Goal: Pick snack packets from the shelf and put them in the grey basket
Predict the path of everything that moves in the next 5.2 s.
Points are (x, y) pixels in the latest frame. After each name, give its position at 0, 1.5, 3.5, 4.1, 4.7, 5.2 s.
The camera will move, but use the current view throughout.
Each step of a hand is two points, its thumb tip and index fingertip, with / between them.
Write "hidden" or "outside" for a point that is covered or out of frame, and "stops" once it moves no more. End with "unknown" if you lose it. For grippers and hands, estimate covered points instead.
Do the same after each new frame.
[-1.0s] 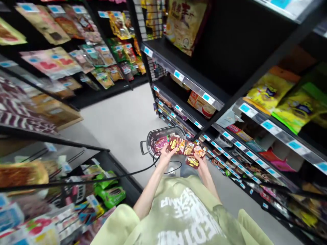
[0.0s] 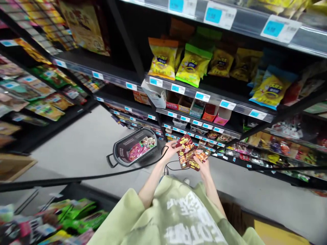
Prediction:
dark red snack packet: (184, 144) (178, 143) (188, 153) (192, 153) (204, 169) (214, 171)
bunch of dark red snack packets: (194, 159) (189, 160) (193, 150) (195, 151) (207, 167) (217, 170)
left hand: (184, 147)/(181, 143) (178, 139)/(176, 136) unknown
right hand: (194, 156)/(195, 152) (189, 154)/(188, 153) (192, 145)/(196, 144) (192, 148)/(200, 145) (206, 165)/(209, 160) (212, 176)/(213, 171)

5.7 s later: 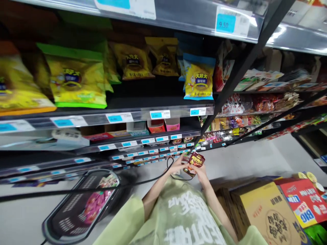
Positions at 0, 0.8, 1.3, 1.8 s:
bunch of dark red snack packets: (196, 161) (202, 152) (202, 156) (203, 156)
left hand: (188, 157)/(187, 152) (184, 144)/(183, 142) (183, 146)/(181, 145) (181, 146)/(179, 145)
right hand: (190, 166)/(193, 162) (197, 154)/(199, 152) (197, 158)/(199, 157) (197, 157)/(200, 156)

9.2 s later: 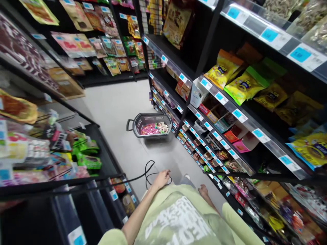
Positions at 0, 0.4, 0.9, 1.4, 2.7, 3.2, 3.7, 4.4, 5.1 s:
green and white snack packet: hidden hidden hidden hidden hidden hidden (158, 129) (144, 126) (139, 125)
green and white snack packet: hidden hidden hidden hidden hidden hidden (159, 129) (146, 126) (155, 123)
left hand: (169, 175)/(172, 173) (152, 171)/(155, 167) (138, 141)/(140, 139) (149, 119)/(149, 118) (147, 130)/(148, 132) (148, 133)/(150, 134) (147, 131)/(147, 133) (147, 123)/(146, 122) (134, 121)/(141, 123)
right hand: (200, 189)/(200, 187) (184, 170)/(184, 167) unknown

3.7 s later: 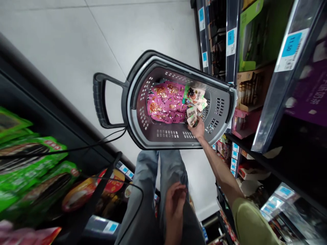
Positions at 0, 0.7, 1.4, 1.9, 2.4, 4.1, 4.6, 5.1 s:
green and white snack packet: (192, 116) (176, 158) (158, 164) (164, 162) (167, 158) (164, 154) (156, 156) (165, 156)
green and white snack packet: (193, 118) (182, 165) (207, 153) (197, 152) (190, 149) (164, 154) (156, 156) (165, 156)
green and white snack packet: hidden hidden (203, 100) (203, 100) (203, 100) (199, 99) (197, 100) (196, 99)
left hand: (181, 190)/(178, 182) (190, 170)/(180, 138) (134, 143)/(162, 134) (147, 146)/(167, 134) (153, 143)/(170, 133) (172, 151)/(171, 142) (164, 159)/(160, 147) (171, 160)/(168, 149)
right hand: (189, 125)/(197, 115) (174, 179)/(177, 152) (220, 151)/(204, 141) (205, 154)/(195, 144) (193, 150)/(190, 140) (196, 102)/(196, 100) (189, 100)/(191, 98) (188, 94)/(188, 94)

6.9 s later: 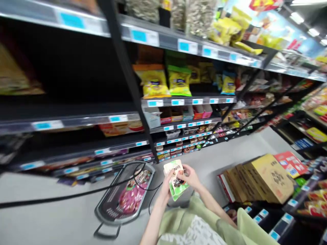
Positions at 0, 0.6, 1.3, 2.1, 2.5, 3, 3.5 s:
green and white snack packet: (176, 180) (224, 163) (231, 152) (222, 134) (219, 132) (223, 127) (225, 125)
green and white snack packet: (176, 180) (224, 163) (231, 152) (223, 134) (220, 132) (224, 127) (228, 125)
green and white snack packet: (177, 178) (238, 160) (241, 152) (224, 134) (221, 132) (224, 127) (228, 125)
left hand: (176, 169)/(179, 168) (225, 154)/(222, 153) (233, 143)/(232, 145) (221, 132)/(217, 131) (221, 131)/(215, 128) (226, 123)/(217, 121) (225, 116)/(223, 120)
right hand: (178, 176)/(179, 166) (240, 159)/(237, 159) (244, 151)/(242, 151) (226, 135)/(225, 137) (221, 135)/(220, 133) (226, 127)/(223, 128) (231, 125)/(229, 125)

